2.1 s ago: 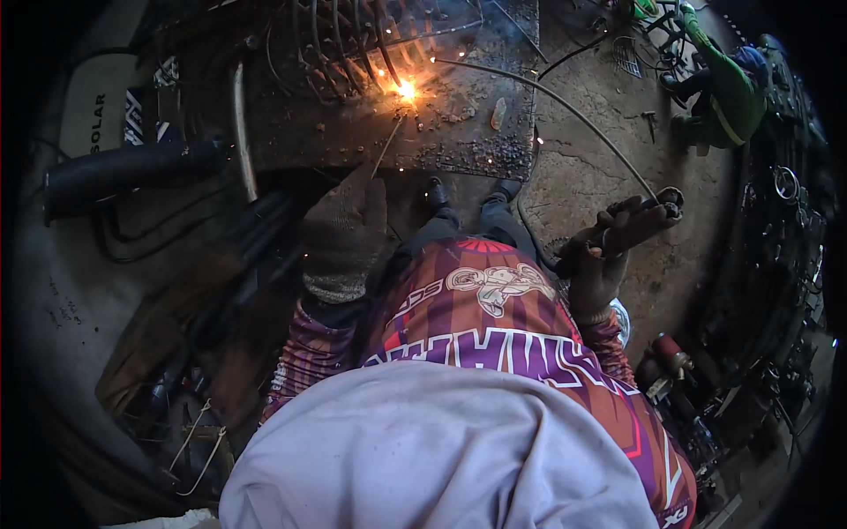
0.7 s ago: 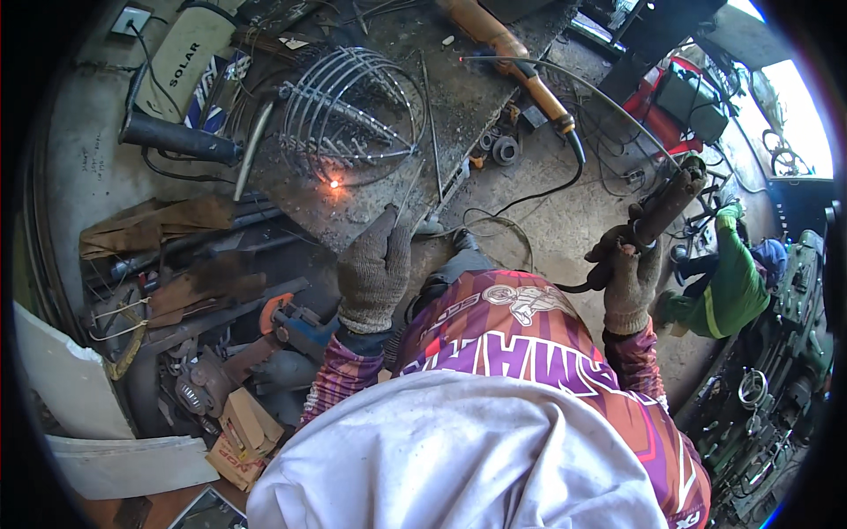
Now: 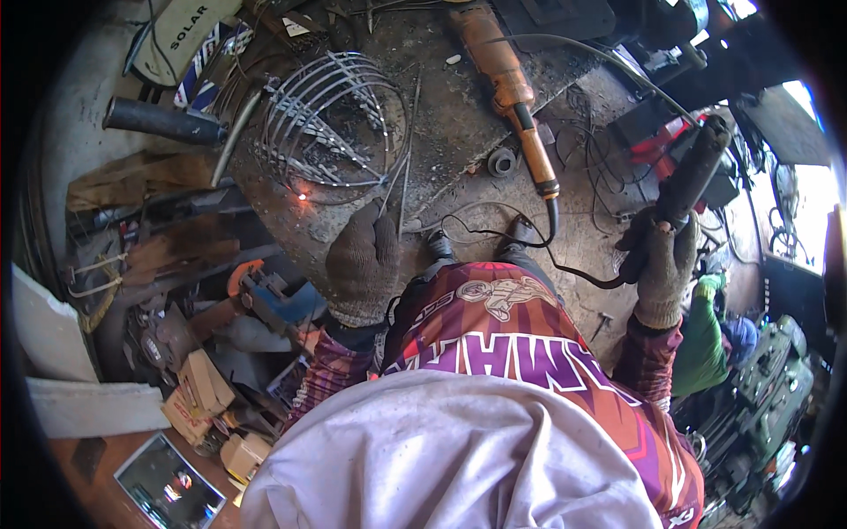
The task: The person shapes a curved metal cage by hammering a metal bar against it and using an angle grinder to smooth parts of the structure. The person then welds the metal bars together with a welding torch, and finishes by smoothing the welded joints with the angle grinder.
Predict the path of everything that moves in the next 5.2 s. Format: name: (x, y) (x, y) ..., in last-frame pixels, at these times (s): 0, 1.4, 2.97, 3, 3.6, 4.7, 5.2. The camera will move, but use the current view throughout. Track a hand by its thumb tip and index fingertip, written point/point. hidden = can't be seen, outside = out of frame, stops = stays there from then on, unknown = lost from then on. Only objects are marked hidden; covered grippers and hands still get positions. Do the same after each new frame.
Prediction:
welding electrode holder with rod: (691, 176) (634, 91) (596, 26) (593, 25) (571, 28) (583, 41) (596, 41)
short thin welding rod: (392, 188) (400, 207) (467, 175) (466, 175) (466, 177) (467, 184) (467, 167)
left hand: (390, 219)/(378, 203) (403, 233)/(390, 221) (462, 224)/(454, 187) (461, 225)/(453, 187) (456, 217)/(455, 183) (457, 220)/(455, 194) (458, 206)/(455, 172)
right hand: (663, 218)/(664, 190) (631, 137)/(620, 118) (593, 52)/(588, 68) (591, 50)/(587, 70) (568, 56)/(568, 69) (576, 76)/(574, 87) (588, 78)/(584, 93)

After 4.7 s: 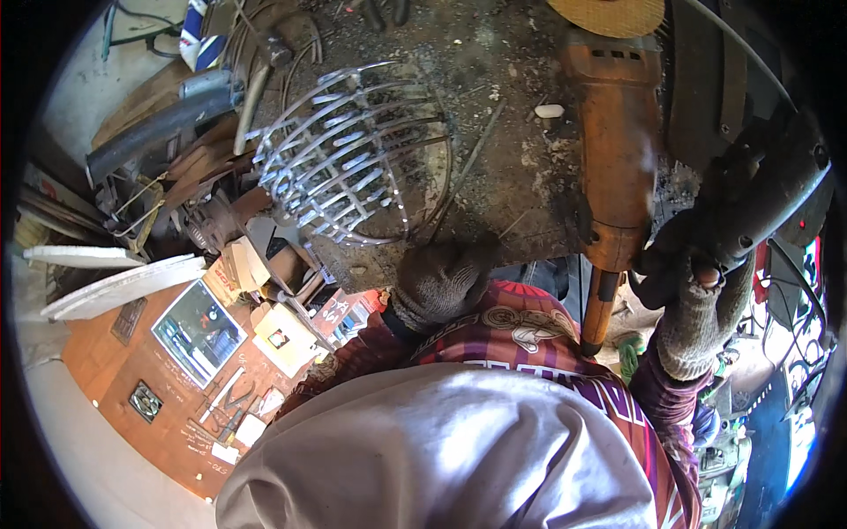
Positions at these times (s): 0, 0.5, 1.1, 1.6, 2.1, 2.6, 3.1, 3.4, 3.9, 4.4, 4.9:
welding electrode holder with rod: (765, 196) (774, 238) (714, 351) (655, 405) (582, 384) (614, 410) (721, 366) (730, 339) (729, 313) (760, 340) (747, 304)
short thin welding rod: (511, 226) (514, 222) (523, 215) (493, 255) (453, 257) (459, 252) (456, 249) (457, 244) (463, 240) (460, 240) (451, 247)
left hand: (482, 264)/(489, 242) (485, 261)/(494, 229) (493, 253)/(503, 222) (462, 281)/(472, 258) (429, 279)/(432, 262) (431, 275)/(436, 257) (431, 274)/(435, 254) (431, 271)/(434, 249) (434, 271)/(438, 242) (430, 266)/(431, 238) (426, 269)/(431, 252)
right hand: (703, 262)/(703, 220) (695, 317)/(706, 244) (646, 387)/(676, 329) (602, 385)/(647, 363) (599, 378)/(591, 368) (569, 402)/(628, 374) (665, 402)/(698, 352) (660, 384)/(697, 333) (667, 365)/(702, 316) (697, 389)/(706, 344) (696, 361)/(700, 325)

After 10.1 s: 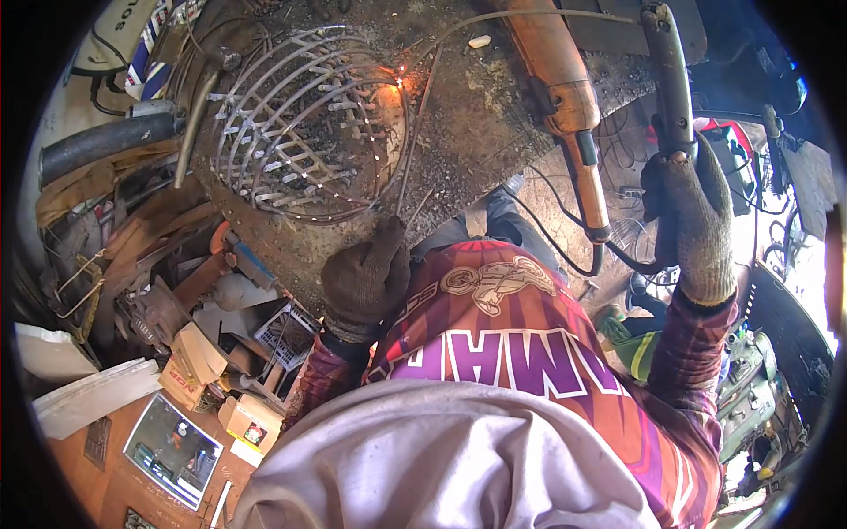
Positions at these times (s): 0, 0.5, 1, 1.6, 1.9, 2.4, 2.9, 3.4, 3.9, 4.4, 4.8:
welding electrode holder with rod: (671, 86) (668, 84) (687, 125) (663, 254) (638, 266) (647, 266) (786, 403) hidden hidden (790, 112) (793, 115)
short thin welding rod: (418, 208) (420, 203) (417, 209) (418, 209) (419, 208) (421, 208) (422, 204) (416, 202) (409, 221) (442, 197) (470, 132)
left hand: (397, 247)/(397, 215) (397, 253)/(398, 226) (399, 245)/(399, 216) (402, 245)/(398, 215) (406, 246)/(401, 213) (404, 244)/(400, 214) (403, 241)/(398, 213) (398, 234)/(394, 210) (407, 262)/(385, 242) (446, 228)/(420, 202) (467, 169)/(448, 138)
right hand: (672, 152)/(660, 138) (667, 149)/(656, 134) (682, 189)/(665, 152) (623, 266)/(648, 219) (629, 246)/(629, 227) (619, 246)/(632, 227) (756, 321)/(759, 291) (821, 222)/(819, 189) unknown

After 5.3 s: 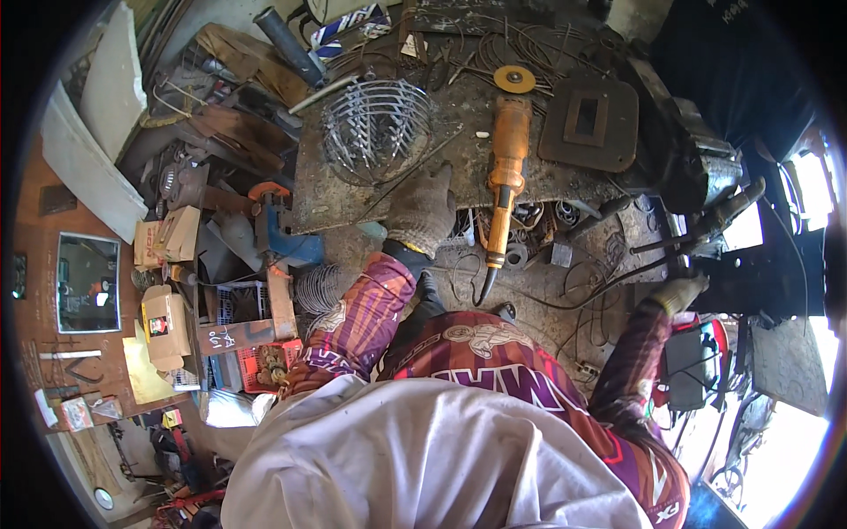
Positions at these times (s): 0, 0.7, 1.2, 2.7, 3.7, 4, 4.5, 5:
left hand: (449, 191)/(445, 166) (384, 222)/(380, 200) (377, 225)/(378, 208) (382, 219)/(385, 208) (379, 218)/(378, 205) stops
right hand: (685, 271)/(700, 272) (537, 356)/(544, 345) (483, 358)/(490, 354) (451, 335)/(451, 334) (550, 48)/(547, 38) (540, 24)/(531, 22) (537, 70)/(541, 69) (544, 64)/(546, 64)

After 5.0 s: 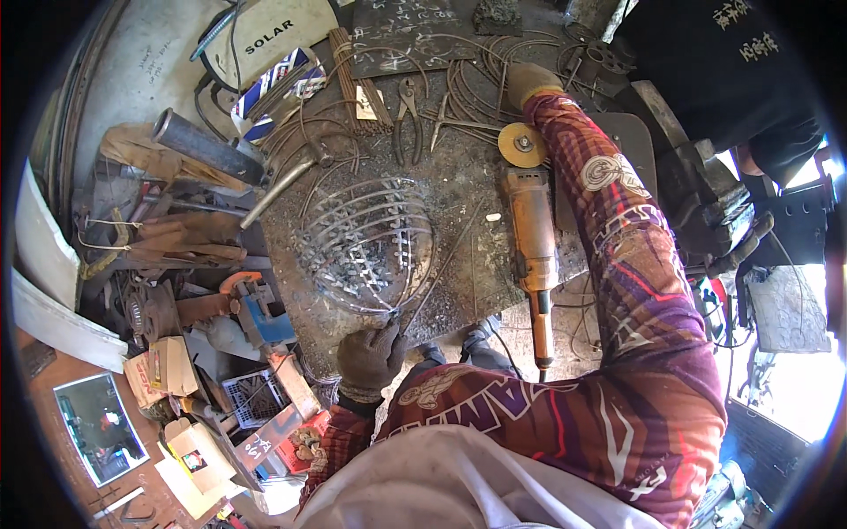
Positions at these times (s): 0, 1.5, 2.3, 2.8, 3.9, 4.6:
curved metal bar: (510, 56) (336, 227) (365, 232) (364, 235) (369, 229) (332, 93)
left hand: (402, 337)/(394, 326) (335, 338)/(300, 309) (338, 302)/(324, 291) (321, 312)/(310, 296) (333, 301)/(322, 294) (272, 165)/(273, 181)
right hand: (514, 84)/(514, 81) (463, 190)/(433, 181) (439, 221)/(443, 201) (461, 243)/(468, 222) (450, 242)/(455, 228) (436, 271)/(445, 245)

